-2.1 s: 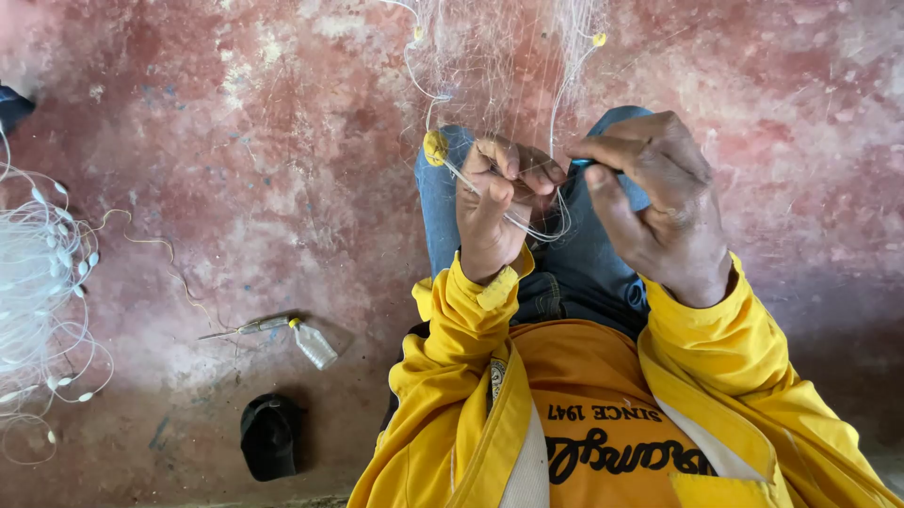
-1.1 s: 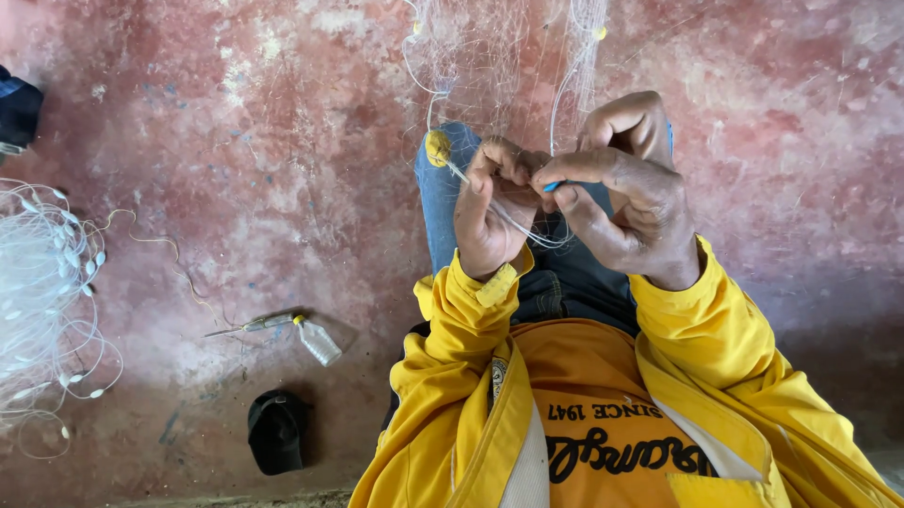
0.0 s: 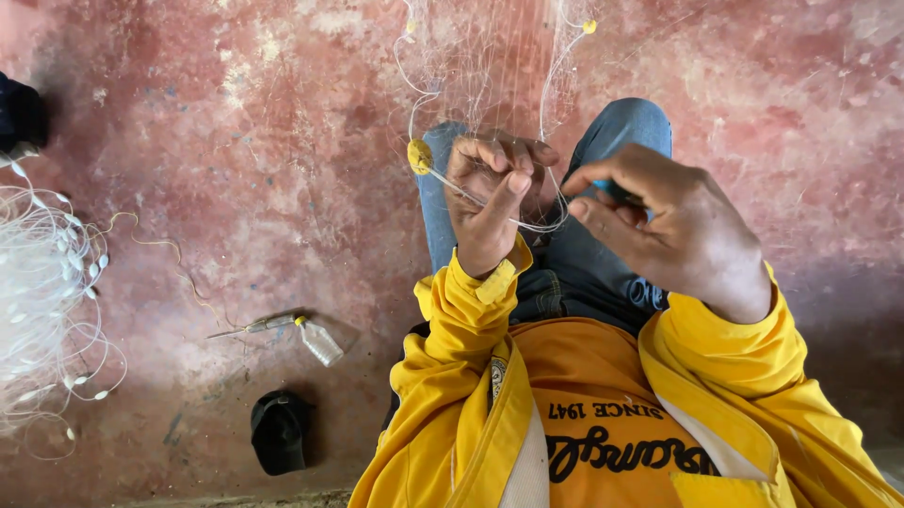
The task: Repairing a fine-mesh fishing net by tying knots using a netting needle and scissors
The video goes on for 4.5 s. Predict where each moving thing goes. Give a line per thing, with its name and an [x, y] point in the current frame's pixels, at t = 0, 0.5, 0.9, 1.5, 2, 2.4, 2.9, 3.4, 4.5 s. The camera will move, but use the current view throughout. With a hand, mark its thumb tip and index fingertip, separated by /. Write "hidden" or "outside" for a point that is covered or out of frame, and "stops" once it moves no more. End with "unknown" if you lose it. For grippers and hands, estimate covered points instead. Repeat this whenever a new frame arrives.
blue netting needle: [629, 202] [617, 180] [639, 153] [574, 206] [606, 168] [605, 167] [580, 170] [586, 162] [628, 269]
fine-mesh fishing net with yellow floats: [487, 99] [492, 93] [495, 94] [494, 93] [493, 97] [492, 98] [502, 95] [508, 94] [495, 97]
left hand: [521, 175]/[500, 171] [518, 176]/[504, 171] [515, 181]/[513, 137] [508, 169]/[503, 170] [487, 201]/[500, 168] [484, 205]/[508, 171] [465, 168]/[528, 172] [467, 164]/[526, 175] [523, 173]/[507, 157]
right hand: [575, 207]/[570, 193] [576, 215]/[582, 201] [625, 166]/[629, 169] [578, 214]/[554, 200] [574, 175]/[566, 139] [596, 174]/[564, 152] [558, 175]/[561, 161] [575, 161]/[570, 155] [634, 325]/[625, 308]

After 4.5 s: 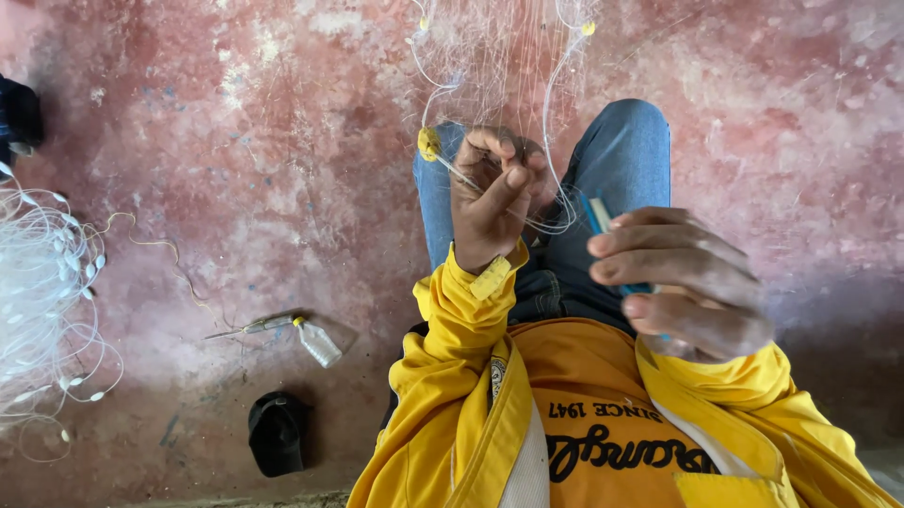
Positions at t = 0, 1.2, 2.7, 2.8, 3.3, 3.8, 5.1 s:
blue netting needle: [627, 268] [820, 258] [597, 147] [589, 150] [658, 164] [612, 121] [703, 273]
fine-mesh fishing net with yellow floats: [494, 96] [492, 91] [482, 88] [485, 88] [475, 86] [484, 88] [476, 76]
left hand: [522, 173]/[507, 157] [520, 166]/[493, 171] [512, 153]/[501, 138] [519, 150]/[510, 153] [517, 129]/[511, 152] [529, 140]/[522, 152] [503, 128]/[496, 142]
right hand: [633, 324]/[624, 307] [879, 309]/[861, 264] [553, 156]/[555, 140] [569, 158]/[572, 135] [619, 196]/[602, 213] [569, 140]/[568, 141] [725, 299]/[713, 283]

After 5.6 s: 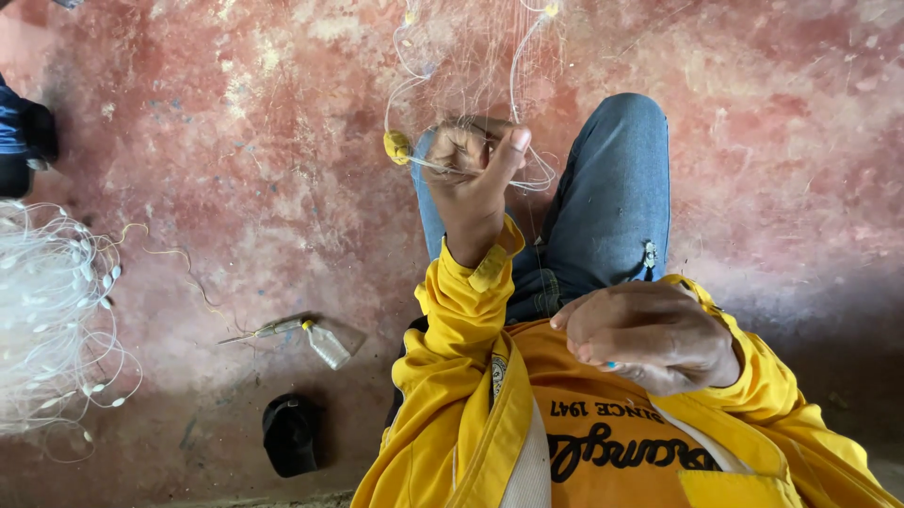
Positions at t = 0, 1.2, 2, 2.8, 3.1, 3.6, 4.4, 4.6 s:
blue netting needle: [621, 346] [750, 193] [611, 195] [555, 136] [599, 176] [577, 123] [546, 338] [550, 367]
fine-mesh fishing net with yellow floats: [459, 82] [506, 83] [458, 79] [460, 81] [464, 76] [454, 77] [430, 103] [425, 110]
left hand: [530, 136]/[502, 156] [505, 162]/[498, 156] [453, 148]/[481, 164] [480, 132]/[503, 171] [483, 124]/[514, 142] [465, 124]/[478, 158] [449, 148]/[455, 150] [480, 156]/[469, 173]
right hand: [612, 360]/[585, 365] [751, 195]/[732, 186] [585, 196]/[564, 188] [558, 140]/[555, 128] [609, 159]/[612, 189] [560, 127]/[555, 103] [536, 356]/[502, 344] [527, 352]/[485, 355]

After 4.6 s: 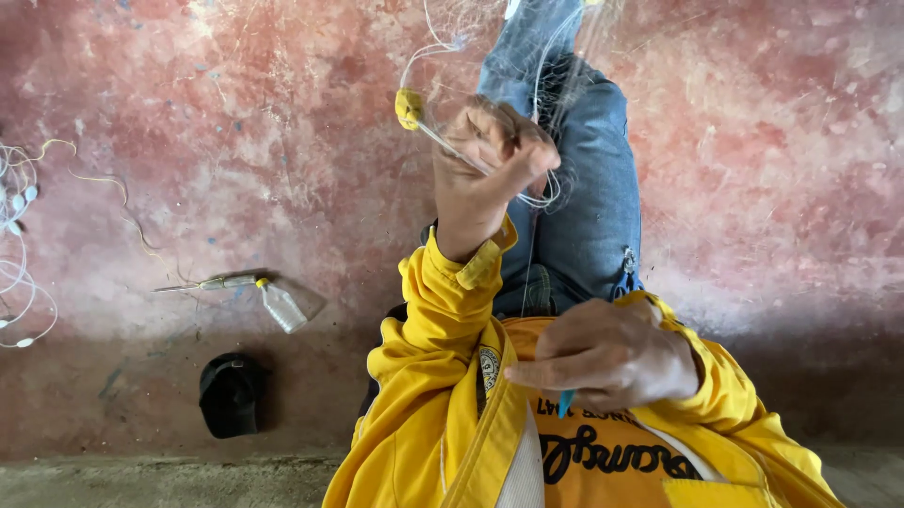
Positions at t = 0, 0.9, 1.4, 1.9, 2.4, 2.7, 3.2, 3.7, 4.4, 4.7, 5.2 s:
blue netting needle: [572, 384] [634, 144] [564, 133] [800, 262] [629, 242] [604, 323] [579, 344] [593, 334] [595, 137] [608, 128] [621, 161]
fine-mesh fishing net with yellow floats: [487, 79] [465, 80] [465, 83] [481, 83] [480, 81] [491, 80] [485, 90] [488, 77] [508, 75] [517, 71] [525, 68]
left hand: [542, 146]/[521, 162] [452, 134]/[504, 157] [430, 133]/[505, 166] [460, 118]/[504, 145] [486, 134]/[503, 156] [488, 126]/[507, 138] [494, 144]/[508, 155] [513, 171]/[508, 137] [437, 131]/[526, 172] [447, 136]/[529, 170] [450, 134]/[544, 160]
right hand: [543, 363]/[506, 365] [635, 139]/[629, 136] [566, 142]/[568, 121] [800, 285]/[789, 254] [597, 247]/[596, 223] [573, 333]/[564, 322] [540, 348]/[565, 351] [599, 339]/[550, 316] [587, 140]/[588, 123] [605, 133]/[602, 114] [608, 184]/[611, 192]

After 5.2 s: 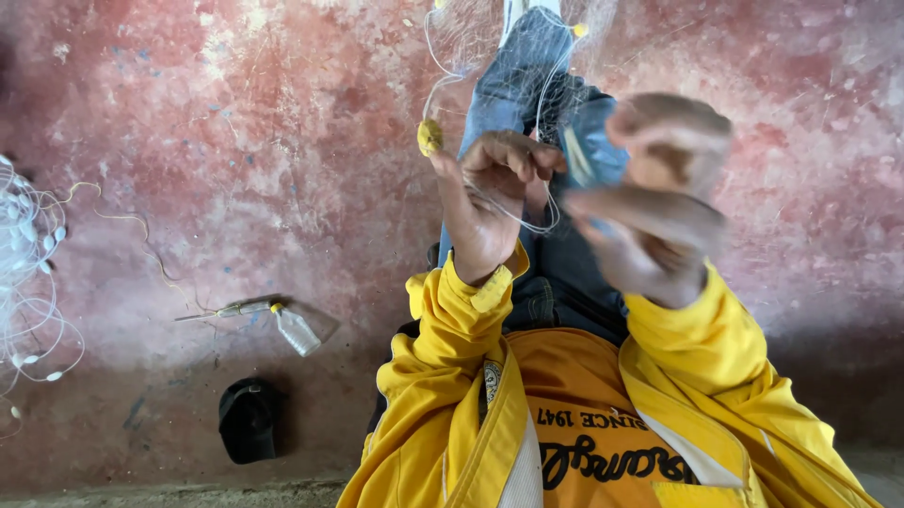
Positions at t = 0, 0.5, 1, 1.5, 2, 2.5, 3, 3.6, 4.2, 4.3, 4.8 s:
blue netting needle: [586, 176] [669, 220] [631, 319] [574, 367] [647, 241] [609, 149] [623, 147] [613, 268] [613, 296] [610, 322] [563, 352]
fine-mesh fishing net with yellow floats: [497, 96] [483, 104] [480, 103] [484, 107] [480, 102] [483, 105] [492, 105] [488, 105] [472, 106] stops
left hand: [433, 160]/[523, 179] [504, 174]/[506, 176] [477, 171]/[490, 182] [503, 199]/[507, 193] [451, 187]/[494, 182] [431, 173]/[505, 202] [444, 174]/[515, 199] [461, 166]/[515, 179] [466, 162]/[491, 167] [462, 160]/[488, 166] [476, 178]/[497, 181]
right hand: [579, 198]/[577, 206] [628, 226]/[623, 194] [600, 324]/[588, 315] [553, 356]/[520, 359] [604, 242]/[581, 225] [573, 151]/[552, 161] [589, 138]/[572, 158] [627, 252]/[648, 280] [573, 308]/[560, 290] [578, 333]/[562, 320] [538, 355]/[516, 362]

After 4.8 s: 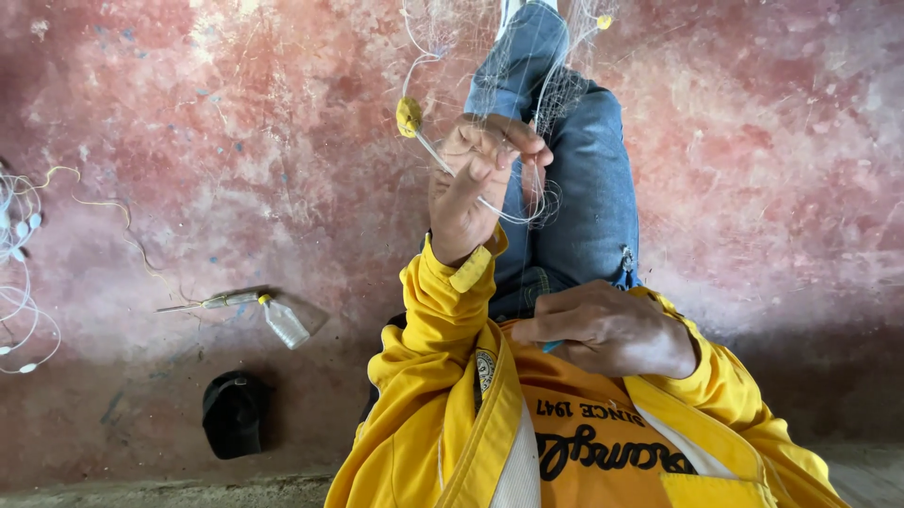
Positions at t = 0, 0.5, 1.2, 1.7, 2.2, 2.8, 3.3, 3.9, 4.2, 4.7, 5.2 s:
blue netting needle: [565, 340] [590, 348] [581, 140] [575, 138] [575, 126] [655, 275] [702, 411] [658, 414] [657, 390] [659, 391] [660, 380]
fine-mesh fishing net with yellow floats: [487, 87] [489, 82] [488, 86] [497, 83] [495, 83] [497, 71] [505, 74] [501, 70] [497, 73] [497, 78] [504, 77]
left hand: [483, 163]/[504, 166] [531, 176]/[493, 146] [434, 144]/[497, 165] [429, 127]/[520, 174] [444, 138]/[516, 156] [451, 113]/[472, 111] [455, 120]/[472, 109] [473, 123]/[485, 127] [459, 120]/[474, 123] [470, 123]/[492, 93] [447, 124]/[482, 113]
right hand: [540, 344]/[518, 350] [597, 401]/[534, 342] [568, 135]/[563, 131] [570, 153]/[568, 124] [578, 126]/[563, 87] [616, 280]/[607, 272] [640, 420]/[640, 422] [626, 470]/[613, 467] [638, 441]/[616, 451] [644, 442]/[624, 444] [634, 437]/[623, 435]

